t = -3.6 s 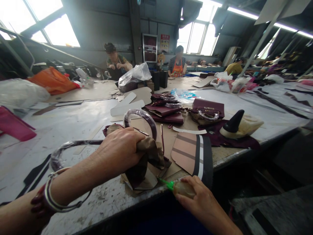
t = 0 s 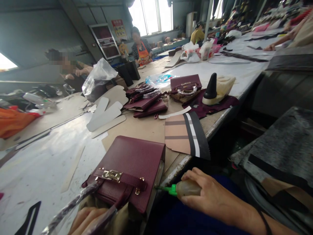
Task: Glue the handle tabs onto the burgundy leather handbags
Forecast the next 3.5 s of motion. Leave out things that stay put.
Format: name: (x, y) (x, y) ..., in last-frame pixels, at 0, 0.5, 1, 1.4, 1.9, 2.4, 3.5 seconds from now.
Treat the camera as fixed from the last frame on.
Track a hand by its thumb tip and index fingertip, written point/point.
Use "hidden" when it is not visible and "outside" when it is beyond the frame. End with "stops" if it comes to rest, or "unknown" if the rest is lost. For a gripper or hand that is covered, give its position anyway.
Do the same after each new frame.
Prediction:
glue bottle with green nozzle: (186, 189) (187, 180) (185, 207) (186, 200) (186, 198) (181, 231) (183, 209)
right hand: (186, 194)/(182, 184) (186, 188)/(183, 179) (186, 219)/(180, 204) (184, 208)/(180, 193) (184, 208)/(180, 192) outside/(174, 223) (183, 221)/(179, 207)

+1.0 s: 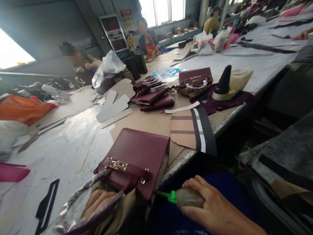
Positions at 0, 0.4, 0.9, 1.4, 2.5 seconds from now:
glue bottle with green nozzle: (187, 198) (189, 191) (189, 190) (182, 218) (186, 200)
left hand: (110, 208)/(123, 198) (119, 209)/(125, 200) stops
right hand: (188, 209)/(183, 195) (187, 199)/(184, 185) (187, 199)/(184, 184) (183, 230)/(176, 211) (186, 210)/(181, 197)

